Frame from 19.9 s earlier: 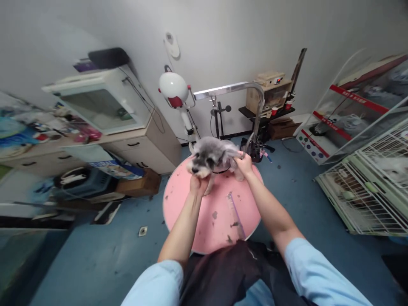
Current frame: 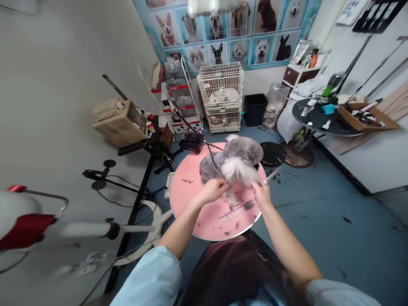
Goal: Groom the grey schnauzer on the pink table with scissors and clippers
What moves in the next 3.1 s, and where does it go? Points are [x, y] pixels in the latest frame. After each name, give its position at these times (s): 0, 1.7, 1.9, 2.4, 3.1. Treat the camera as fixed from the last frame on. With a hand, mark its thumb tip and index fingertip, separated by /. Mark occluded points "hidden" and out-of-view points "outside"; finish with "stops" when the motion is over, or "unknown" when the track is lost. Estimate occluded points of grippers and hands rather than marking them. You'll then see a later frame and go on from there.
grey schnauzer dog: [231, 165] [238, 160] stops
silver grooming scissors: [270, 178] [252, 168] [249, 166] [253, 167] [248, 163]
left hand: [229, 182]/[227, 189] [266, 145]/[265, 143] [266, 143]/[265, 142] [266, 143]/[265, 142] [266, 142]/[268, 140]
right hand: [254, 177]/[255, 179] [253, 175]/[251, 174] [251, 175]/[252, 173] [254, 172]/[253, 171] [249, 177]/[249, 176]

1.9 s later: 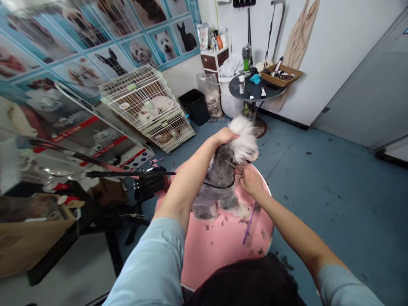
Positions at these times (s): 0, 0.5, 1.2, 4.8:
left hand: [239, 139]/[238, 138] [240, 138]/[238, 138] [239, 137]/[239, 134] [234, 135]/[234, 131]

